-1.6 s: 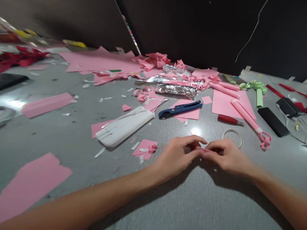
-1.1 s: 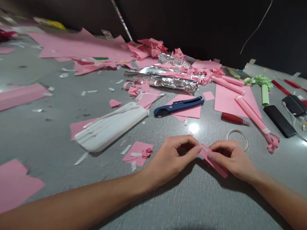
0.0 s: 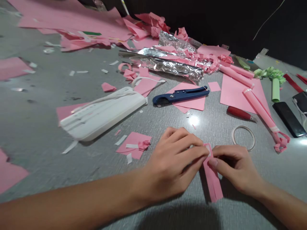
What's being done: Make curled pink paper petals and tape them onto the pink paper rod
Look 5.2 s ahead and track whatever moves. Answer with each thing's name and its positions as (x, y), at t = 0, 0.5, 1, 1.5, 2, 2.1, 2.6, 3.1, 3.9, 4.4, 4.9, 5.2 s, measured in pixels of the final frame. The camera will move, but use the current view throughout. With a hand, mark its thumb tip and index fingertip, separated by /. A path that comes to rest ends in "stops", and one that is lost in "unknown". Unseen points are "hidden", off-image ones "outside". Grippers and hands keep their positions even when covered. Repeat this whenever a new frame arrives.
folded pink paper strip: (212, 173) (209, 168) (209, 168) (210, 168) (213, 168) (212, 168) (210, 168) stops
left hand: (205, 151)/(210, 156) (207, 153)/(209, 157) (205, 153)/(209, 159) (206, 153)/(209, 159) (206, 155)/(210, 160) (206, 154)/(210, 160) (205, 156)/(209, 161) (206, 155)/(208, 160) (205, 155)/(208, 161) (206, 154)/(207, 160) stops
right hand: (206, 159)/(206, 173) (206, 159)/(214, 182) (205, 161)/(213, 184) (207, 158)/(211, 178) (207, 158)/(212, 177) (207, 159)/(211, 178) (207, 161)/(214, 182) (207, 160)/(217, 180) (207, 159)/(215, 180) (207, 160)/(212, 179) stops

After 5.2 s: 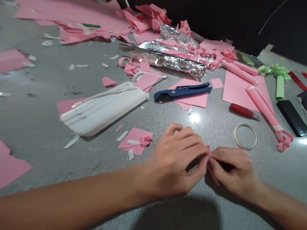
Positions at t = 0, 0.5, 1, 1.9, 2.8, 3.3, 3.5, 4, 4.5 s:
folded pink paper strip: (211, 165) (210, 165) (211, 163) (215, 166) (214, 162) (215, 164) (217, 163) (217, 167) (214, 166)
left hand: (206, 150)/(207, 157) (206, 152)/(206, 161) (207, 149)/(208, 157) (208, 151)/(210, 158) (208, 146)/(206, 157) (209, 146)/(205, 156) (207, 145)/(208, 150) (208, 149)/(211, 155) (207, 150)/(209, 156)
right hand: (209, 158)/(214, 179) (208, 159)/(210, 176) (210, 155)/(210, 173) (209, 154)/(210, 170) (211, 155)/(208, 169) (211, 156)/(208, 168) (211, 154)/(208, 167) (211, 154)/(207, 169) (208, 156)/(206, 170)

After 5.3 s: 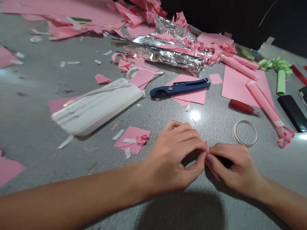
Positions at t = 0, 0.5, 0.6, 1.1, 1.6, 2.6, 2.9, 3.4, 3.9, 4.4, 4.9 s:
folded pink paper strip: (211, 163) (211, 162) (211, 164) (211, 160) (215, 151) (213, 143) (217, 143) (215, 141) (216, 142) (213, 143) (211, 145)
left hand: (204, 148)/(205, 156) (205, 146)/(206, 153) (205, 146)/(206, 153) (199, 144)/(200, 152) (191, 131)/(193, 137) (194, 122)/(204, 120) (206, 140)/(210, 140) (207, 137)/(208, 142) (205, 136)/(207, 144) (208, 139)/(212, 144) (205, 140)/(207, 146)
right hand: (207, 155)/(204, 169) (207, 153)/(204, 164) (207, 155)/(204, 166) (207, 152)/(203, 162) (213, 147)/(210, 160) (213, 141)/(207, 149) (211, 145)/(207, 144) (211, 144)/(203, 139) (212, 143)/(203, 142) (212, 139)/(203, 144) (210, 146)/(206, 147)

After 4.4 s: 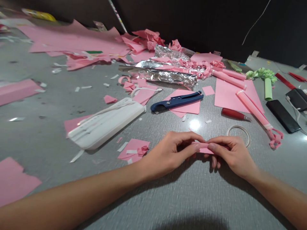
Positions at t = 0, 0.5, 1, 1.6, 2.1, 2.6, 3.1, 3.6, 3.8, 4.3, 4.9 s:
folded pink paper strip: (206, 148) (206, 150) (205, 151) (205, 149) (208, 157) (212, 156) (198, 167) (195, 168) (194, 166) (193, 165) (196, 166)
left hand: (202, 144)/(206, 149) (199, 146)/(202, 151) (200, 146)/(205, 151) (202, 147)/(206, 148) (201, 148)/(204, 150) (193, 148)/(200, 152) (179, 196)/(188, 185) (170, 186)/(187, 181) (171, 182)/(189, 176) (172, 175)/(186, 170) (179, 198)/(190, 183)
right hand: (205, 144)/(198, 150) (204, 151)/(201, 152) (200, 154)/(199, 153) (206, 148)/(200, 147) (200, 156)/(202, 160) (205, 152)/(201, 158) (215, 178)/(203, 175) (212, 170)/(203, 173) (216, 168)/(202, 170) (211, 163)/(201, 165) (217, 176)/(202, 166)

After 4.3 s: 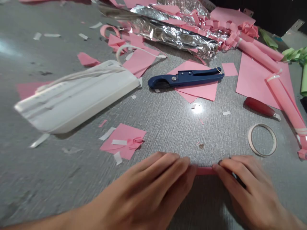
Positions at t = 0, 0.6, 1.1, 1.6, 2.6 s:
folded pink paper strip: (204, 171) (205, 169) (214, 163) (228, 153) (225, 165)
left hand: (177, 185)/(193, 175) (183, 210)/(196, 189) (194, 167)/(200, 168) (215, 161)/(217, 153) (217, 161)/(211, 168)
right hand: (230, 174)/(213, 171) (232, 187)/(213, 170) (220, 176)/(217, 164) (235, 165)/(226, 173) (237, 170)/(230, 185)

